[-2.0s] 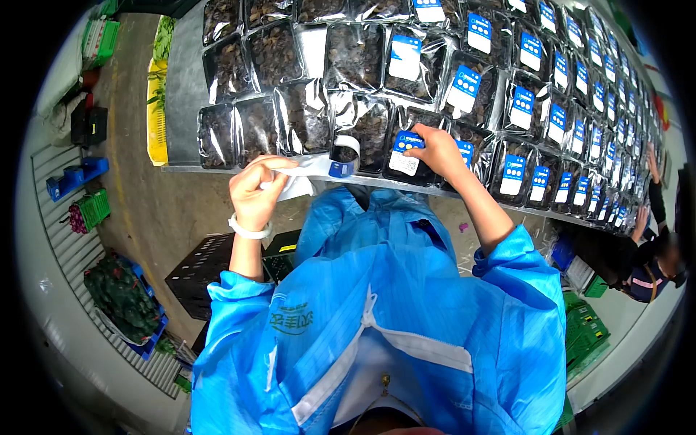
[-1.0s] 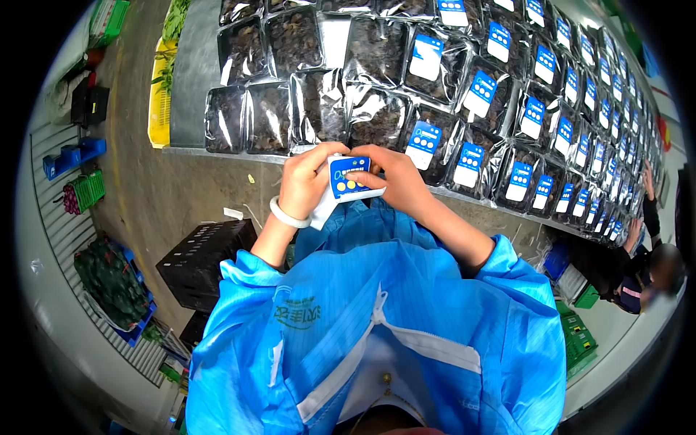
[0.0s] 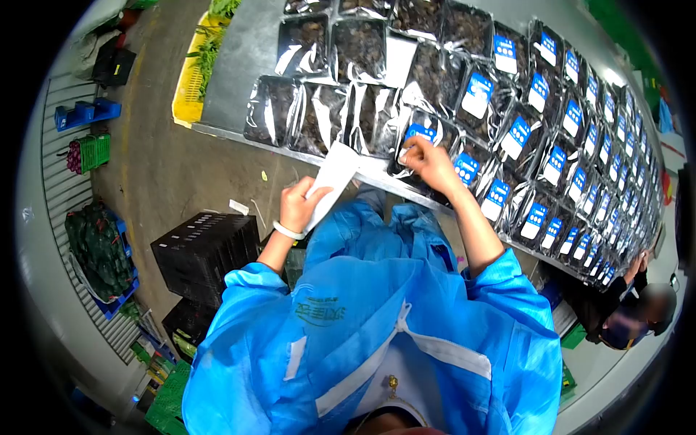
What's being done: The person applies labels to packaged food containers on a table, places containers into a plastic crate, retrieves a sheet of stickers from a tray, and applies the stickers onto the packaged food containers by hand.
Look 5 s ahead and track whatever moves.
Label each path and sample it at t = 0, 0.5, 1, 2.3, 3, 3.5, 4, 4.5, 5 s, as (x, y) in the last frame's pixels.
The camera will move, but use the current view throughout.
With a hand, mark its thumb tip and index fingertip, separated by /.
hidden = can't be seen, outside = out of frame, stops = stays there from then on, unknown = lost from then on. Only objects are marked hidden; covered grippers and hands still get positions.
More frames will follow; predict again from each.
white label backing strip: (332, 179) (296, 217) hidden hidden hidden hidden hidden hidden hidden
wrapped black food tray: (271, 111) (271, 111) (264, 113) (317, 127) (271, 46) (217, 19) hidden hidden hidden
wrapped black food tray: (321, 119) (321, 119) (321, 119) (326, 102) (288, 50) (256, 10) hidden hidden hidden
wrapped black food tray: (374, 121) (374, 121) (362, 123) (368, 58) (352, 68) (337, 16) hidden hidden hidden
wrapped black food tray: (303, 46) (303, 46) (303, 46) (303, 46) (304, 30) (285, 4) hidden hidden hidden
wrapped black food tray: (360, 50) (360, 50) (360, 50) (360, 50) (333, 59) (314, 1) hidden hidden hidden
left hand: (328, 190)/(319, 192) (271, 163)/(256, 147) (253, 95)/(243, 107) (308, 122)/(303, 105) (264, 42)/(274, 46) (208, 16)/(231, 11) unknown
right hand: (404, 158)/(409, 147) (379, 107)/(388, 93) (371, 92)/(371, 87) (363, 38)/(370, 37) (344, 52)/(350, 57) outside unknown

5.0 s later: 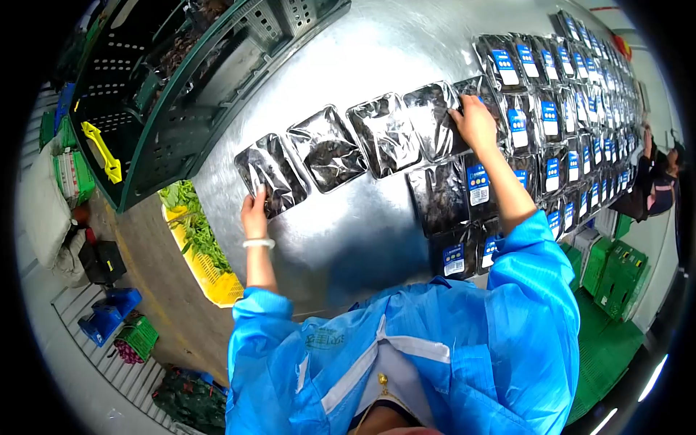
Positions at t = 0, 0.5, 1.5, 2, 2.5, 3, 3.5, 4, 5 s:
wrapped black food tray: (440, 197) (440, 197) (440, 197) (440, 197) (389, 206) (119, 32) hidden hidden hidden
wrapped black food tray: (272, 175) (285, 167) (125, 154) hidden hidden hidden hidden hidden hidden
wrapped black food tray: (327, 148) (327, 148) (128, 64) hidden hidden hidden hidden hidden hidden
wrapped black food tray: (384, 135) (384, 135) (173, 43) hidden hidden hidden hidden hidden hidden
wrapped black food tray: (436, 120) (451, 109) (230, 36) hidden hidden hidden hidden hidden hidden
left hand: (259, 190)/(258, 198) (273, 180)/(271, 177) (121, 164)/(123, 137) (109, 139)/(110, 124) (356, 229)/(337, 166) (100, 39)/(99, 54) (381, 183)/(371, 150) (442, 319)/(436, 320) (572, 274)/(572, 268)
right hand: (453, 110)/(463, 99) (478, 103)/(486, 104) (212, 30)/(239, 5) (210, 50)/(202, 29) (397, 198)/(400, 194) (382, 285)/(373, 279) (457, 321)/(457, 319) (489, 344)/(490, 340) (564, 331)/(562, 327)

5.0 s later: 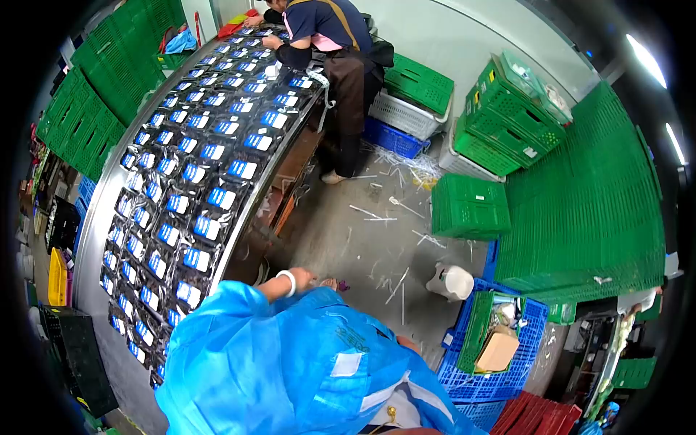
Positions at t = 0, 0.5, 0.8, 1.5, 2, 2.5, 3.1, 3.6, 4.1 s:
long white label strips: hidden hidden hidden (524, 53) (523, 61) (533, 67) (533, 72) stops
left hand: (312, 288)/(314, 279) (348, 217)/(346, 214) (378, 195)/(374, 194) (409, 112)/(404, 110) (472, 78)/(470, 75) (517, 61)/(519, 61) (513, 64)/(508, 63) (516, 72)/(512, 72) (518, 64)/(514, 64)
right hand: (393, 344)/(395, 338) (445, 232)/(444, 231) (475, 177)/(473, 177) (528, 74)/(528, 73) (526, 73)/(525, 70) (542, 76)/(544, 78) (543, 79)/(545, 80) (546, 80)/(548, 83) (548, 76)/(553, 79)

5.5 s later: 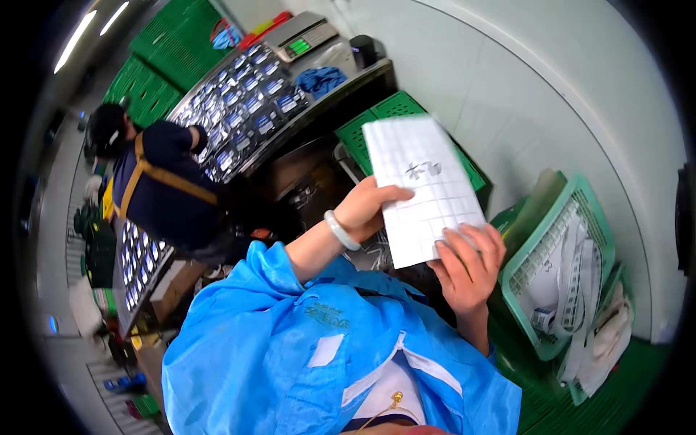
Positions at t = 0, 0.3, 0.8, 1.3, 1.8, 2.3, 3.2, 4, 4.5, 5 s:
sheet of small green stickers: (424, 190) (327, 220) (269, 269) (230, 292) (205, 300) (230, 282) (275, 161) (277, 148) (279, 139) (271, 135)
small green sticker: hidden hidden hidden hidden hidden (182, 256) (243, 112) (289, 96) stops
left hand: (410, 193)/(418, 181) (307, 220)/(320, 208) (212, 276)/(200, 261) (178, 289)/(178, 280) (156, 308)/(146, 297) (189, 271)/(171, 253) (252, 136)/(247, 119) (247, 123)/(247, 113) (250, 114)/(251, 105) (245, 105)/(244, 102)
right hand: (431, 258)/(445, 246) (324, 262)/(318, 247) (223, 267)/(232, 262) (202, 289)/(205, 278) (171, 282)/(164, 271) (183, 264)/(178, 256) (244, 114)/(241, 105) (287, 93)/(291, 93) (286, 95)/(293, 90) (250, 99)/(253, 98)

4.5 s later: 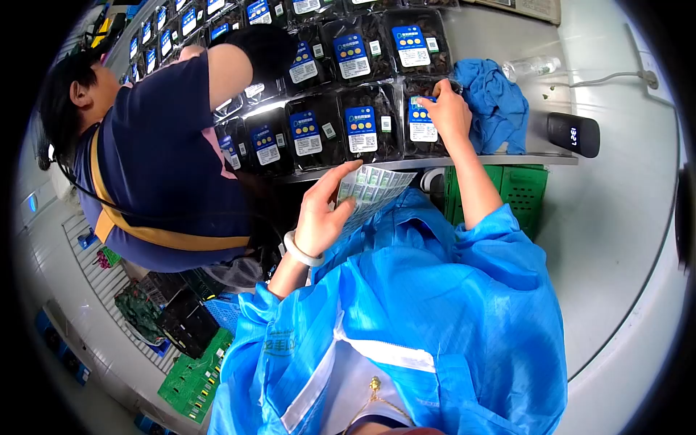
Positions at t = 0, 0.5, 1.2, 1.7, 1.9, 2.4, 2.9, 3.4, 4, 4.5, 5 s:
sheet of small green stickers: (370, 194) (356, 201) (347, 219) (339, 227) (338, 231) (337, 222) (337, 228) (329, 230) (288, 221) (298, 202) (258, 202)
small green sticker: hidden hidden (338, 197) (346, 155) (349, 142) (355, 116) (353, 111) stops
left hand: (348, 202)/(354, 164) (344, 191)/(343, 173) (324, 207)/(323, 206) (324, 213)/(322, 212) (324, 211)/(323, 214) (304, 214)/(306, 216) (306, 223)/(310, 224) (303, 228)/(305, 228) (261, 222)/(263, 218) (279, 207)/(272, 201) (241, 210)/(234, 206)
right hand: (421, 99)/(437, 95) (363, 191)/(369, 177) (352, 207)/(352, 190) (343, 216)/(342, 205) (343, 215)/(341, 209) (357, 118)/(363, 119) (353, 110)/(363, 113) (299, 116)/(305, 107) (291, 217)/(293, 201) (322, 198)/(313, 177) (385, 353)/(321, 335)

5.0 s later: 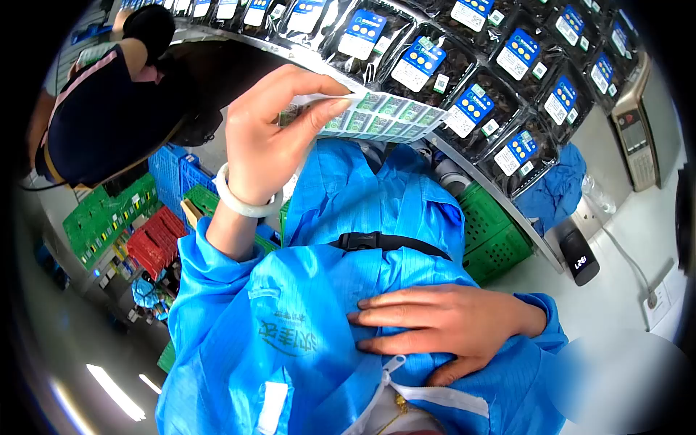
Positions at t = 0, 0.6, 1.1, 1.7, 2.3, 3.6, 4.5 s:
sheet of small green stickers: (378, 116) (348, 120) (417, 113) (478, 93) (442, 56) (450, 18) outside
small green sticker: hidden hidden hidden (518, 65) (581, 92) (577, 77) (577, 77)
left hand: (338, 104)/(335, 92) (322, 104)/(322, 93) (378, 79)/(363, 70) (455, 50)/(452, 46) (427, 16)/(418, 16) outside outside
right hand: (427, 384)/(371, 345) (340, 144)/(368, 91) (443, 121)/(460, 106) (516, 95)/(519, 82) (582, 93)/(580, 94) outside (525, 11)/(531, 3)

